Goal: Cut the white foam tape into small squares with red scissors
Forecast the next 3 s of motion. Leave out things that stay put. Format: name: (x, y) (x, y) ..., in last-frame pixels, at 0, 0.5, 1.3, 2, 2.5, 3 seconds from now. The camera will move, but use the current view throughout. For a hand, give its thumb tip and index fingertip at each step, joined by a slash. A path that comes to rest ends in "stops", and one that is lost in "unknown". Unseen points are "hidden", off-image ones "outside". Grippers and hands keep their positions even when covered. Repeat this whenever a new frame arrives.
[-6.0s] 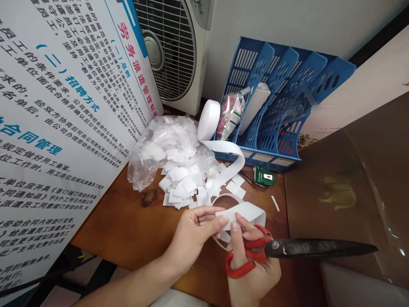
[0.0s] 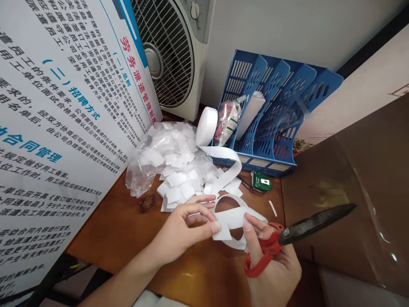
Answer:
red-handled scissors: (285, 235) (294, 244) (286, 242) (272, 252) (263, 249) (261, 248)
small white foam square: (221, 232) (220, 232) (217, 233) (220, 227) (212, 221) (219, 231)
left hand: (221, 228)/(216, 229) (222, 229)/(214, 228) (219, 233)/(212, 227) (227, 225)/(228, 216) (214, 216)/(217, 210) (220, 228)/(223, 219)
right hand: (245, 223)/(258, 241) (246, 227)/(261, 246) (240, 227)/(254, 245) (232, 227)/(237, 240) (232, 238)/(241, 251) (227, 241)/(239, 260)

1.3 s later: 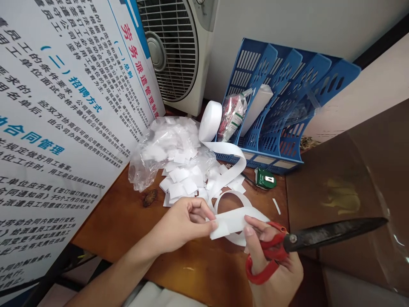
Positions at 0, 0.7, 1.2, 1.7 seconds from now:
red-handled scissors: (292, 240) (277, 249) (267, 246) (265, 245)
long white foam tape strip: (238, 218) (245, 213) (239, 208) (244, 215)
small white foam square: (219, 229) (223, 224) (215, 217) (222, 227)
left hand: (222, 229)/(214, 223) (230, 221)/(232, 212) (217, 212)/(220, 206) (223, 224)/(226, 215)
right hand: (244, 224)/(257, 242) (235, 224)/(240, 236) (235, 234)/(244, 248) (230, 238)/(242, 256)

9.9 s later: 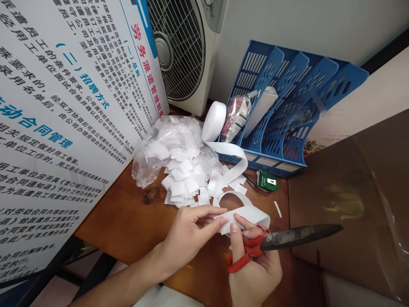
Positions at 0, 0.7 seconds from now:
red-handled scissors: (268, 241) (260, 249)
right hand: (232, 224)/(241, 237) (238, 227)/(246, 218)

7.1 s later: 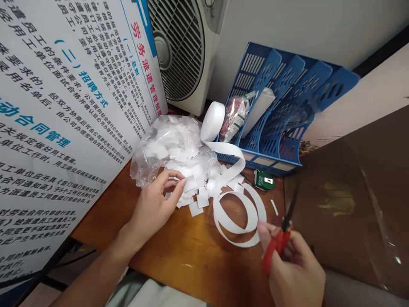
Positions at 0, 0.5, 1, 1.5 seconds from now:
red-handled scissors: (285, 229) (271, 188) (369, 242) (290, 238)
long white foam tape strip: (239, 211) (239, 213) (254, 212) (245, 210)
small white foam square: (188, 182) (189, 182) (199, 187) (225, 220)
left hand: (186, 183)/(184, 184) (188, 178)/(189, 180) (197, 183)/(194, 183) (227, 220)/(221, 222)
right hand: (258, 230)/(265, 234) (263, 201)/(268, 205) (304, 216)/(309, 233) (246, 219)/(259, 236)

